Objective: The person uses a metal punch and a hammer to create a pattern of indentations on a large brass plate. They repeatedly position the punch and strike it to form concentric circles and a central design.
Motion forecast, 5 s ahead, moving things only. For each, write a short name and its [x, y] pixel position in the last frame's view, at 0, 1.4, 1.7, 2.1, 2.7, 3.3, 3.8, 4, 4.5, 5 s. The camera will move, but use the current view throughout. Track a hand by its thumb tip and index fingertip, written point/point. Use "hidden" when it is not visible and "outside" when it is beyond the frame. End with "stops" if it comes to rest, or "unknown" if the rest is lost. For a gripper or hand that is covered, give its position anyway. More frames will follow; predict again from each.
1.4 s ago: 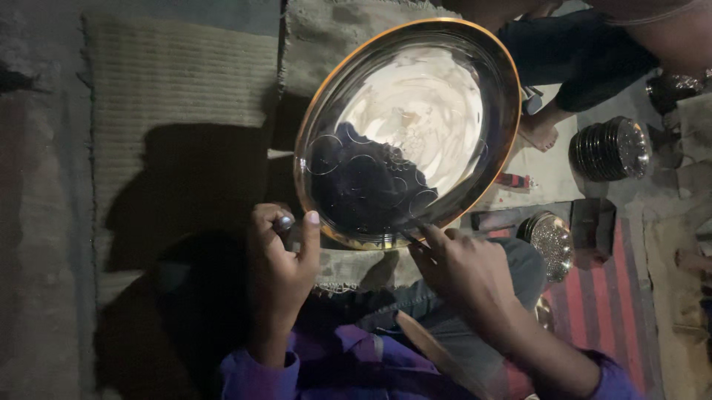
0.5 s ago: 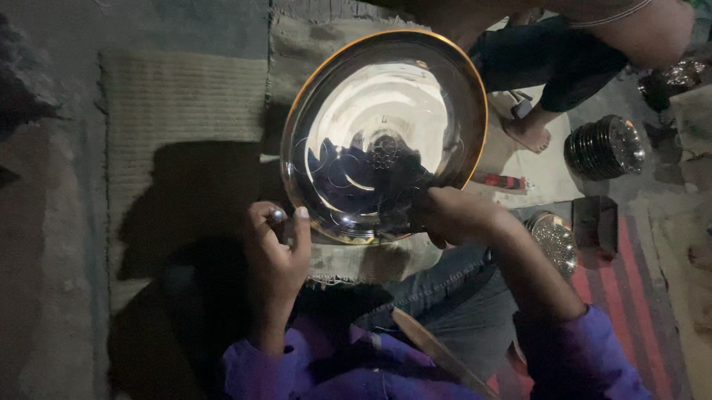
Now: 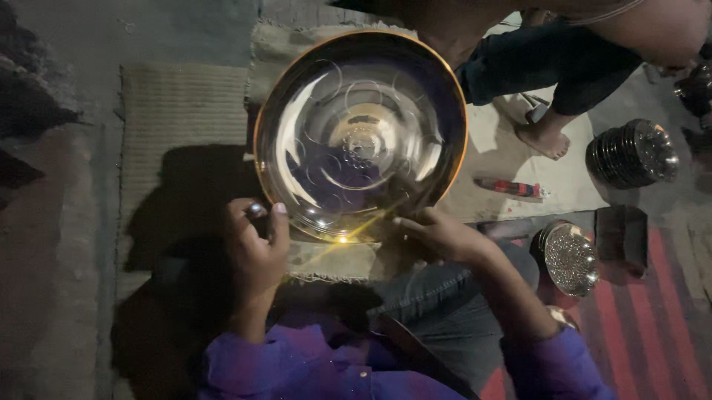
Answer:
short metal punch: [257, 213] [267, 212] [270, 209] [326, 310] hidden hidden [110, 298] [138, 290] [112, 303] [120, 309]
metal divider compass: [398, 217] [455, 257] [453, 258] [407, 292] [88, 309] hidden hidden hidden hidden hidden
left hand: [280, 207]/[260, 206] [276, 207]/[262, 200] [279, 205]/[264, 197] [352, 311]/[342, 285] [116, 318]/[100, 330] [131, 298]/[116, 281] [132, 296]/[120, 294] [166, 286]/[151, 284] [136, 301]/[132, 307] [129, 305]/[128, 296]
right hand: [397, 220]/[408, 245] [448, 268]/[444, 262] [447, 268]/[443, 263] [410, 307]/[408, 280] [359, 350]/[352, 301] [444, 236]/[443, 212] [447, 179]/[478, 135] [454, 140]/[471, 107] [456, 153]/[471, 112] [449, 114]/[468, 69]

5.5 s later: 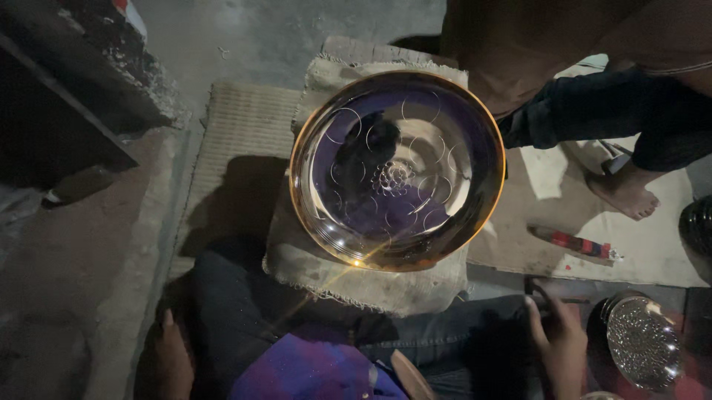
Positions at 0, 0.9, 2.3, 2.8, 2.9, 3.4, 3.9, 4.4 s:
large round brass plate: [397, 171] [397, 171] [404, 169] [409, 170] [410, 170] [412, 170] [405, 169] [414, 169]
short metal punch: [160, 301] [149, 316] [292, 221] [360, 253] [361, 250] [334, 251] [308, 251] hidden
long metal divider compass: hidden [524, 316] [482, 248] [446, 294] [433, 286] [457, 300] [527, 213] [436, 290]
left hand: [165, 308]/[166, 319] [159, 310]/[144, 300] [300, 195]/[284, 169] [369, 261]/[360, 225] [381, 255]/[363, 222] [388, 252]/[378, 233] [322, 231]/[301, 208] [331, 191]/[324, 138]
right hand: [526, 304]/[538, 283] [505, 310]/[511, 291] [458, 251]/[470, 251] [439, 305]/[452, 281] [431, 307]/[444, 284] [450, 320]/[466, 299] [510, 227]/[539, 204] [424, 305]/[437, 277]

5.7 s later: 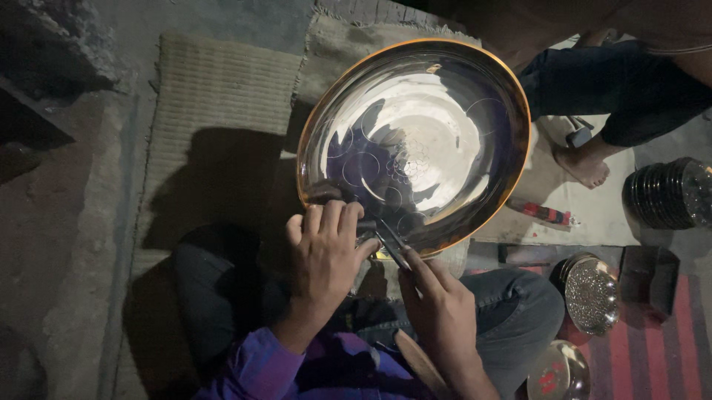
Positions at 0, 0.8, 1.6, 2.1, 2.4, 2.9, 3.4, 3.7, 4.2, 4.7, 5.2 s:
short metal punch: [366, 226] [365, 227] [366, 227] [366, 228] [365, 229] [366, 229] [365, 229] [367, 322] [132, 334] [141, 305] [149, 278]
long metal divider compass: [396, 248] [419, 247] [394, 251] [393, 251] [393, 252] [392, 251] [399, 252] [436, 319] [132, 285] hidden hidden
left hand: [379, 244]/[357, 210] [383, 245]/[357, 214] [377, 244]/[358, 213] [377, 245]/[359, 215] [377, 247]/[356, 217] [377, 245]/[358, 217] [378, 247]/[359, 218] [388, 322]/[382, 299] [151, 297]/[143, 304] [158, 304]/[141, 293] [155, 277]/[147, 268]
right hand: [402, 275]/[406, 249] [426, 271]/[429, 257] [405, 283]/[406, 255] [403, 285]/[405, 256] [402, 284]/[404, 256] [403, 285]/[403, 255] [410, 289]/[413, 260] [433, 332]/[466, 304] [369, 373]/[373, 331] [442, 338]/[452, 306] [465, 323]/[473, 302]

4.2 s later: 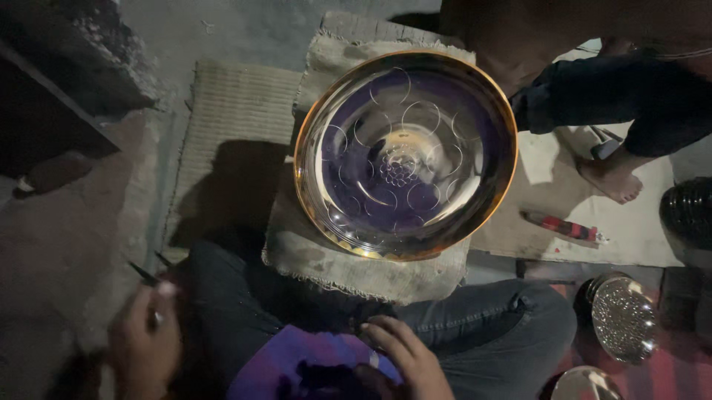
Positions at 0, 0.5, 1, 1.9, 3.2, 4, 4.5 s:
short metal punch: [154, 320] [163, 295] [171, 271] [206, 299] [420, 181] [424, 190] [397, 184]
wooden mallet stick: [414, 362] [414, 362] [414, 362] [414, 362] [420, 368] [521, 200] [490, 201]
left hand: [171, 288]/[165, 295] [179, 297]/[166, 287] [176, 269]/[171, 263] [206, 301]/[207, 285] [413, 204]/[430, 169] [411, 206]/[427, 181] [404, 203]/[394, 178]
right hand: [362, 370]/[366, 329] [438, 342]/[448, 310] [465, 330]/[473, 309] [515, 278]/[528, 263] [484, 361]/[498, 343] [516, 253]/[541, 209] [544, 247]/[544, 190]

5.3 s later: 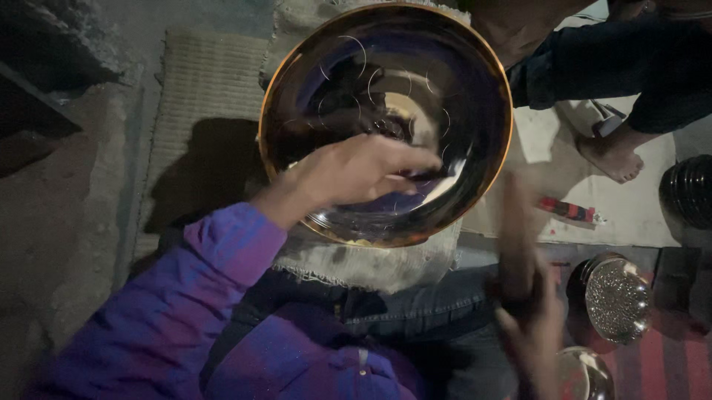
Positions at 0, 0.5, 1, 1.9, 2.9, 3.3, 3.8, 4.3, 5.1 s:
short metal punch: [425, 174] [436, 198] [437, 197] [412, 162] [373, 160] [377, 163] [422, 176] [429, 204] [425, 221]
wooden mallet stick: [517, 239] [471, 254] [508, 255] [511, 183] [477, 157] [475, 145] [537, 194] [540, 277] [472, 287]
left hand: [415, 194]/[445, 167] [410, 206]/[449, 193] [408, 200]/[449, 189] [398, 185]/[412, 157] [387, 181]/[375, 146] [392, 184]/[383, 156] [408, 190]/[436, 159] [405, 202]/[443, 197] [395, 211]/[432, 217]
right hand: [488, 297]/[526, 252] [448, 309]/[487, 270] [461, 299]/[501, 258] [516, 239]/[534, 192] [541, 201]/[538, 152] [543, 192]/[533, 155] [528, 251]/[543, 204] [470, 288]/[501, 270] [437, 315]/[483, 292]

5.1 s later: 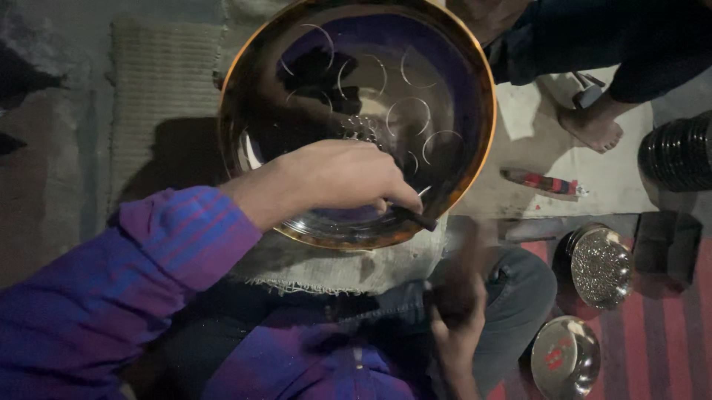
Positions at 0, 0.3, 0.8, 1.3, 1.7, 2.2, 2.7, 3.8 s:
short metal punch: [414, 217] [416, 167] [410, 201] [413, 215] [405, 201] [401, 182] [372, 163] [360, 163]
wooden mallet stick: [465, 272] [483, 261] [449, 264] [474, 266] [506, 252] [486, 220] [454, 188] [505, 143]
left hand: [382, 208]/[421, 211] [395, 191]/[433, 158] [380, 209]/[420, 193] [381, 209]/[419, 207] [376, 207]/[413, 192] [373, 194]/[399, 173] [369, 191]/[386, 159] [360, 186]/[357, 158]
right hand: [431, 304]/[476, 277] [431, 316]/[473, 278] [414, 322]/[452, 281] [427, 297]/[479, 273] [445, 302]/[480, 255] [465, 276]/[502, 235] [487, 237]/[514, 189] [508, 228]/[526, 166]

